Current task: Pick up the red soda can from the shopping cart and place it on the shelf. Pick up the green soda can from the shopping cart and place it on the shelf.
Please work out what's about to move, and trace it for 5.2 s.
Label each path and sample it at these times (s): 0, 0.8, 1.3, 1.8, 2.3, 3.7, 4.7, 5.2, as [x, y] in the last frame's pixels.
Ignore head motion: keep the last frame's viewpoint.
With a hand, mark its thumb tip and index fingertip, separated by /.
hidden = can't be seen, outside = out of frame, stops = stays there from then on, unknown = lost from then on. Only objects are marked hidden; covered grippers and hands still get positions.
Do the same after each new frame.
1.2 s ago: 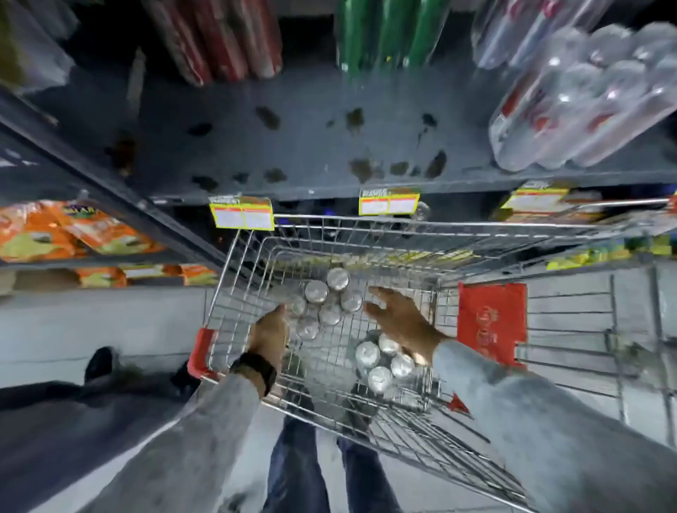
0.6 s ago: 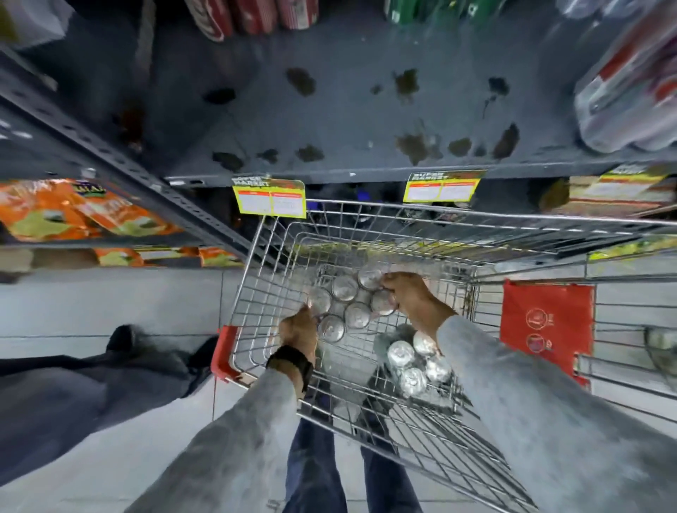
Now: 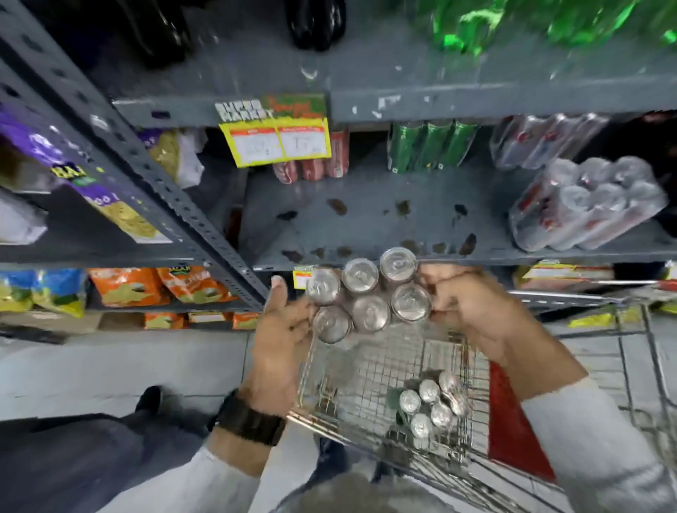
six-pack of red Coca-Cola cans: [368, 295] [315, 213] [305, 209] stops
six-pack of green soda cans: [432, 406] [432, 406] [432, 406] [433, 402] [446, 386] [457, 208] stops
left hand: [295, 273]/[324, 280] [243, 170]/[264, 174] [353, 340]/[351, 340] [399, 381]/[412, 396] [401, 375]/[407, 389] [413, 203]/[405, 216] [413, 196]/[419, 194] [416, 204]/[405, 192]
right hand: [434, 310]/[407, 283] [358, 191]/[348, 184] [446, 323]/[438, 309] [455, 375]/[452, 387] [478, 376]/[471, 374] [505, 176]/[487, 187] [499, 199]/[492, 186] [497, 201]/[495, 186]

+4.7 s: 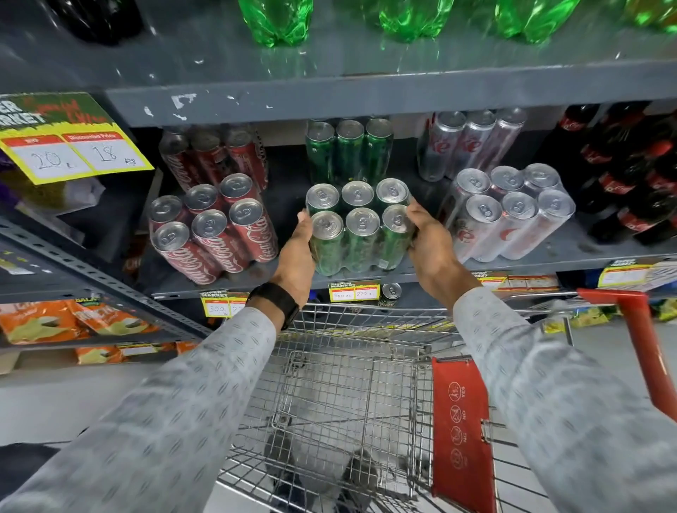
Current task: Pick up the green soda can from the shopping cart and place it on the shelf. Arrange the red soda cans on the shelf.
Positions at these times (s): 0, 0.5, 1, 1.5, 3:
left hand: [306, 211]/[322, 209] [315, 220]/[311, 207] [277, 236]/[267, 210] [160, 241]/[174, 241] [116, 223]/[155, 214]
right hand: [405, 211]/[403, 198] [403, 214]/[405, 197] [387, 197]/[397, 171] [243, 210]/[254, 206] [256, 219]/[236, 227]

